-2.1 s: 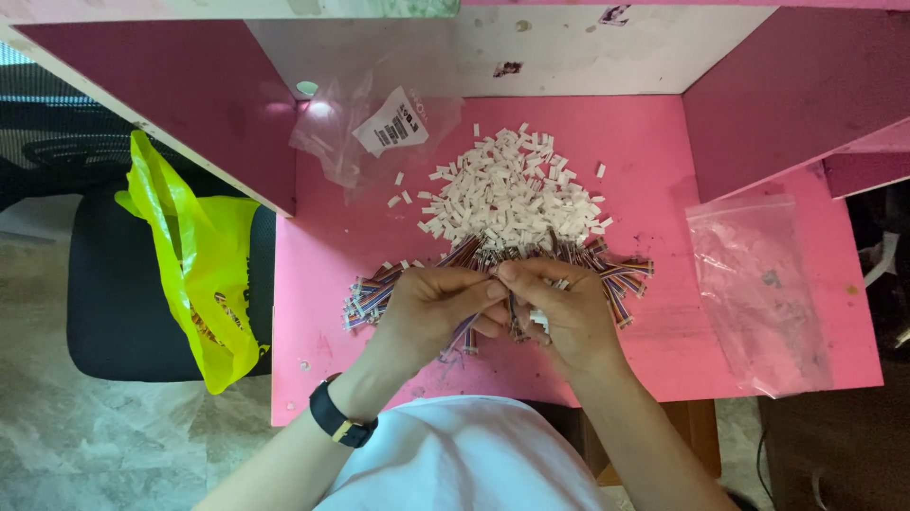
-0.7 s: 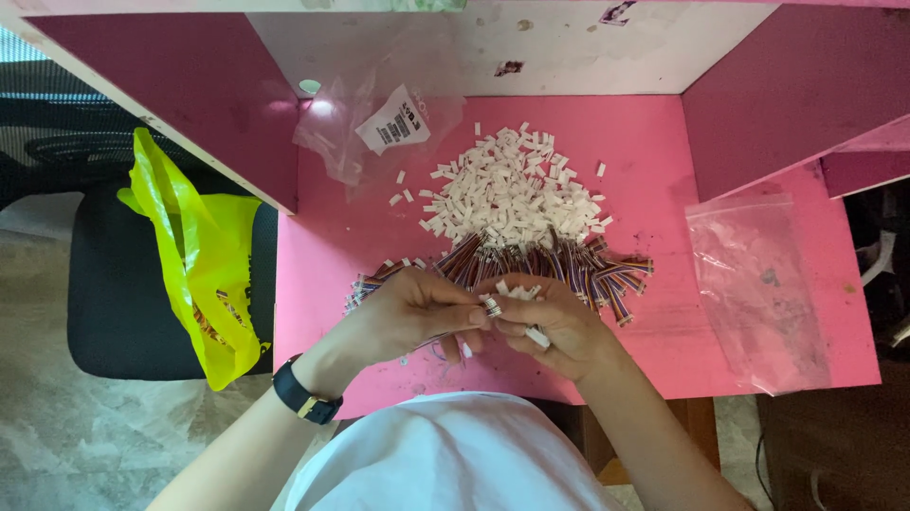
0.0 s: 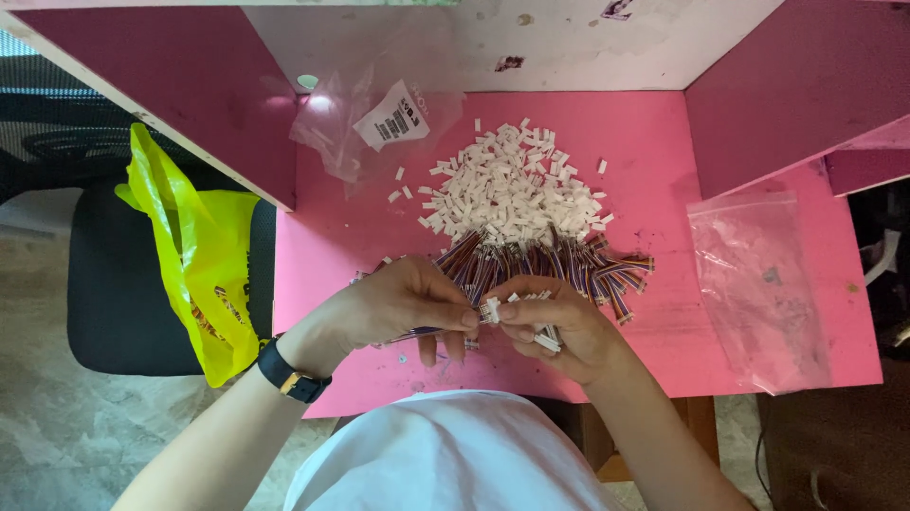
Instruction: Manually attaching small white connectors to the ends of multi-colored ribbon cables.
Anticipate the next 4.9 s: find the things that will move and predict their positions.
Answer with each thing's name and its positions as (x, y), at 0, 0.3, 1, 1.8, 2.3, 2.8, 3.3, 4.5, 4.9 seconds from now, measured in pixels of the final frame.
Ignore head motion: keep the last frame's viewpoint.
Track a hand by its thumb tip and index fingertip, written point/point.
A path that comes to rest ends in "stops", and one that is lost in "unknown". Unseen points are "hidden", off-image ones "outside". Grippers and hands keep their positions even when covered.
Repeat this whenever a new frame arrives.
multi-colored ribbon cable: (424, 331) (421, 333) (426, 330) (471, 313) (430, 326) (473, 313) (472, 305) (465, 292) (411, 274)
handful of small white connectors: (539, 318) (540, 317) (542, 319) (540, 315) (542, 314) (540, 316) (530, 306) (534, 299) (559, 309)
small white connector: (491, 309) (489, 310) (489, 312) (488, 313) (490, 310) (488, 314) (488, 303) (494, 292) (431, 272)
left hand: (471, 322)/(476, 327) (471, 323)/(477, 331) (469, 320)/(474, 331) (469, 326)/(475, 331) (472, 318)/(474, 324) (468, 325)/(475, 329) (468, 314)/(473, 327) (477, 299)/(481, 326) (419, 278)/(409, 285)
right hand: (508, 312)/(493, 297) (505, 317)/(494, 298) (503, 314)/(491, 296) (502, 316)/(491, 299) (504, 319)/(496, 298) (502, 321)/(494, 306) (490, 319)/(493, 304) (494, 304)/(493, 289) (559, 253)/(533, 280)

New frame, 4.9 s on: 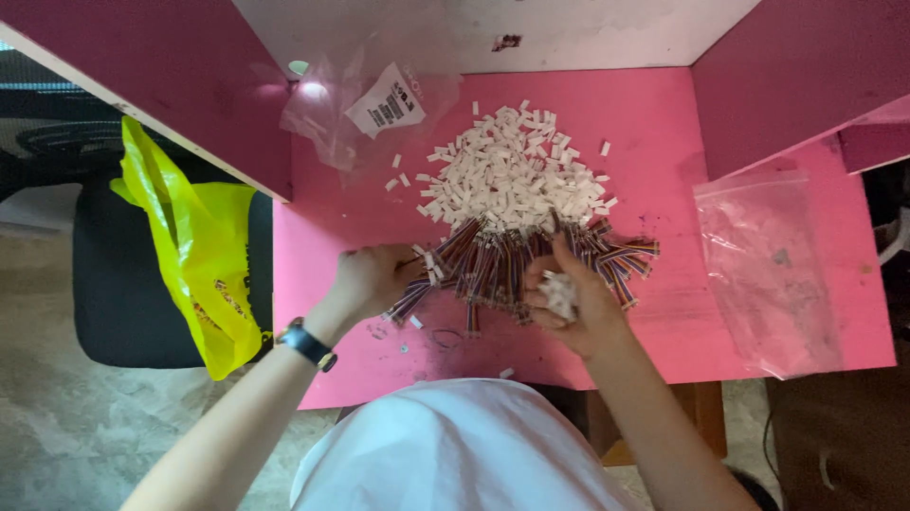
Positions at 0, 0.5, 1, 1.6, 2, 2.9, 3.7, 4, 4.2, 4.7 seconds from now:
multi-colored ribbon cable: hidden hidden hidden (521, 251) (497, 251) (486, 242) (478, 244) (483, 257) (481, 263) (481, 279)
handful of small white connectors: (559, 295) hidden hidden (545, 323) (546, 297) (540, 292) (539, 294) (538, 303) (541, 304) (535, 319)
left hand: (416, 266)/(407, 274) (413, 330)/(414, 328) (529, 309)/(533, 281) (503, 280)/(506, 238) (509, 278)/(501, 296) (495, 270)/(505, 284) (489, 269)/(500, 289) (495, 271)/(504, 287) (479, 241)/(504, 246) (474, 240)/(498, 245)
right hand: (558, 237)/(533, 266) (506, 383)/(498, 365) (522, 369)/(520, 354) (533, 290)/(526, 293) (498, 299)/(502, 307) (493, 293)/(497, 305) (492, 304)/(505, 310) (491, 314)/(507, 321) (496, 310)/(505, 321) (490, 323)/(496, 334)

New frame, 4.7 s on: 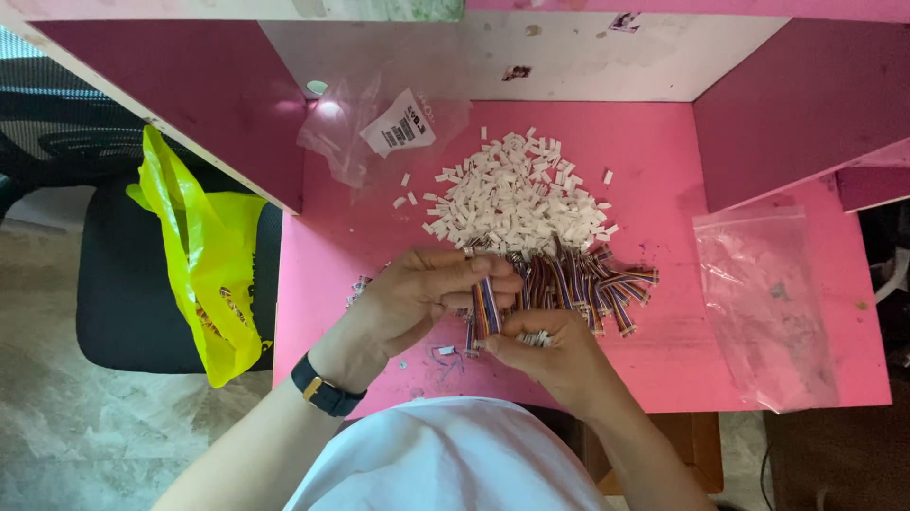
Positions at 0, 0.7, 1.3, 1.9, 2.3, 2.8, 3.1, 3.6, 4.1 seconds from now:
multi-colored ribbon cable: (483, 298) (501, 296) (467, 284) (468, 320) (473, 332) (419, 342) (419, 342) (423, 336) (471, 317)
handful of small white connectors: (535, 339) (567, 312) (536, 317) (536, 319) (539, 342) (545, 342) (546, 341) (548, 337) (541, 323)
small white connector: hidden hidden (489, 275) (497, 314) (502, 328) (493, 320) stops
left hand: (478, 261)/(502, 266) (501, 308)/(512, 316) (471, 286)/(489, 299) (475, 326)/(486, 339) (478, 338)/(492, 344) (469, 327)/(472, 342) (472, 331)/(474, 343) (471, 328)/(472, 338) (472, 322)/(474, 326)
right hand: (490, 341)/(495, 353) (531, 282)/(518, 286) (529, 269)/(502, 271) (502, 331)/(488, 287) (505, 328)/(483, 302) (511, 324)/(489, 305) (511, 325)/(492, 305) (508, 324)/(491, 302) (503, 321)/(492, 301)

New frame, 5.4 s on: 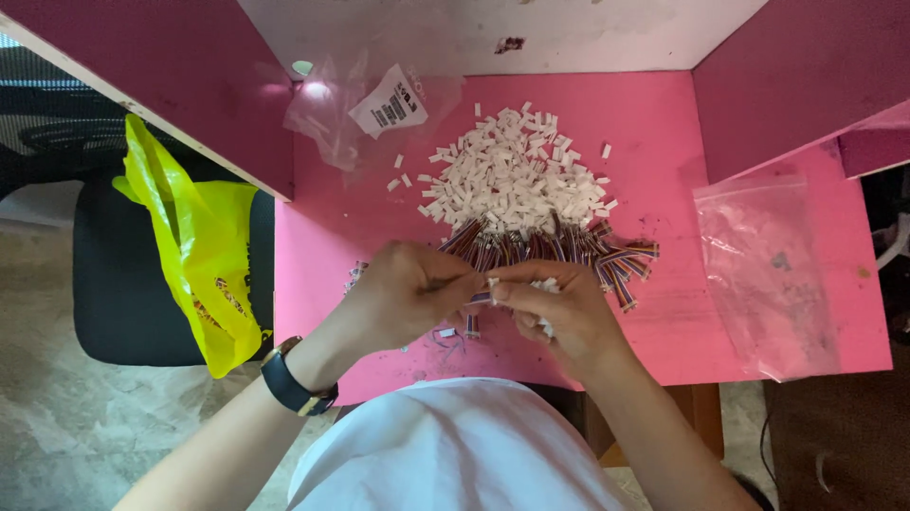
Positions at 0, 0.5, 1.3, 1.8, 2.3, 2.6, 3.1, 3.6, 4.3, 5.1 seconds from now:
multi-colored ribbon cable: (476, 295) (450, 291) (395, 257) (376, 257) stops
multi-colored ribbon cable: hidden hidden hidden hidden (481, 260) (475, 282) (474, 323) (472, 297) (469, 307) (421, 314)
handful of small white connectors: (545, 301) (527, 295) (580, 291) hidden hidden hidden (548, 298) (539, 304) (542, 326) (543, 319)
small white connector: (493, 287) (486, 291) (420, 290) (378, 290) stops
left hand: (468, 286)/(476, 307) (464, 299)/(461, 320) (409, 257)/(409, 262) (467, 296)/(461, 294) (496, 286)/(488, 311) (480, 258)/(496, 260) (503, 302)/(497, 327) (478, 305)/(492, 305) (477, 317)/(492, 320) (469, 306)/(471, 316)
right hand: (497, 295)/(491, 278) (488, 304)/(486, 284) (590, 230)/(560, 259) (506, 297)/(498, 315) (489, 309)/(482, 310) (503, 311)/(496, 318) (506, 269)/(497, 272) (518, 282)/(505, 271) (511, 305)/(493, 294) (504, 306)/(491, 286)

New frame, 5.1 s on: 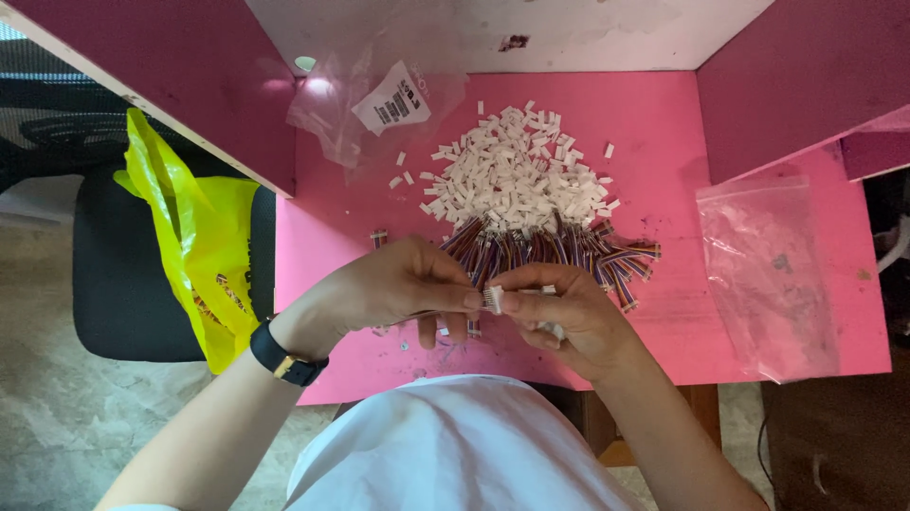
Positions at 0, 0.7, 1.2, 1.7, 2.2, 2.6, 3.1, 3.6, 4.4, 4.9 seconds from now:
multi-colored ribbon cable: (429, 312) (480, 284) (470, 289) (467, 280) (410, 258) (391, 253) stops
multi-colored ribbon cable: hidden hidden hidden hidden hidden (527, 275) (510, 233) (505, 288) (494, 293) (470, 296)
handful of small white connectors: (547, 318) (538, 306) (530, 297) (524, 293) hidden hidden hidden (567, 277) (558, 286) hidden
small white connector: (495, 299) (499, 279) (491, 290) (488, 281) (425, 260) (419, 243) stops
left hand: (474, 304)/(475, 314) (473, 294)/(485, 304) (464, 298)/(470, 314) (460, 293)/(467, 304) (439, 266)/(435, 248) (486, 298)/(481, 299) (525, 245)/(524, 249) (522, 276)/(528, 282) (524, 274)/(513, 303) (502, 266)/(507, 275)
right hand: (508, 305)/(496, 284) (498, 289)/(497, 272) (485, 304)/(488, 288) (481, 298)/(484, 280) (541, 293)/(548, 298) (539, 302)/(540, 307) (519, 266)/(511, 266) (539, 235)/(527, 240) (529, 237)/(513, 248) (513, 242)/(502, 252)

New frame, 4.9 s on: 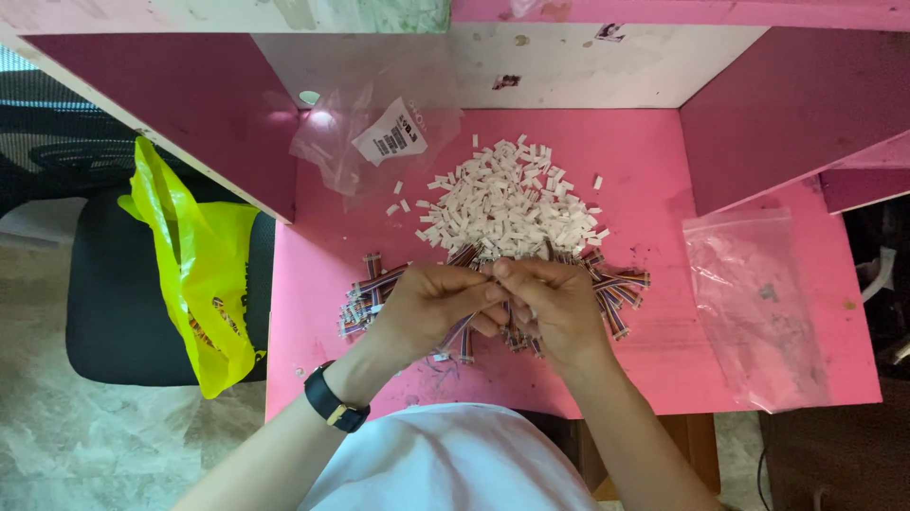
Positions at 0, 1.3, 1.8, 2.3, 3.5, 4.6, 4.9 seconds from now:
multi-colored ribbon cable: (464, 321) (455, 317) (414, 341) (469, 328) (461, 311) stops
handful of small white connectors: hidden (519, 343) (542, 348) (547, 350) (521, 311) stops
left hand: (494, 292)/(500, 301) (471, 324)/(484, 323) (468, 332)/(474, 340) (469, 337)/(475, 342) (465, 322)/(468, 330) (459, 313)/(456, 326) (458, 318)/(466, 339)
right hand: (505, 270)/(495, 278) (491, 312)/(480, 310) (500, 325)/(485, 314) (504, 329)/(488, 314) (488, 319)/(486, 308) (480, 315)/(477, 307) (482, 315)/(478, 304)

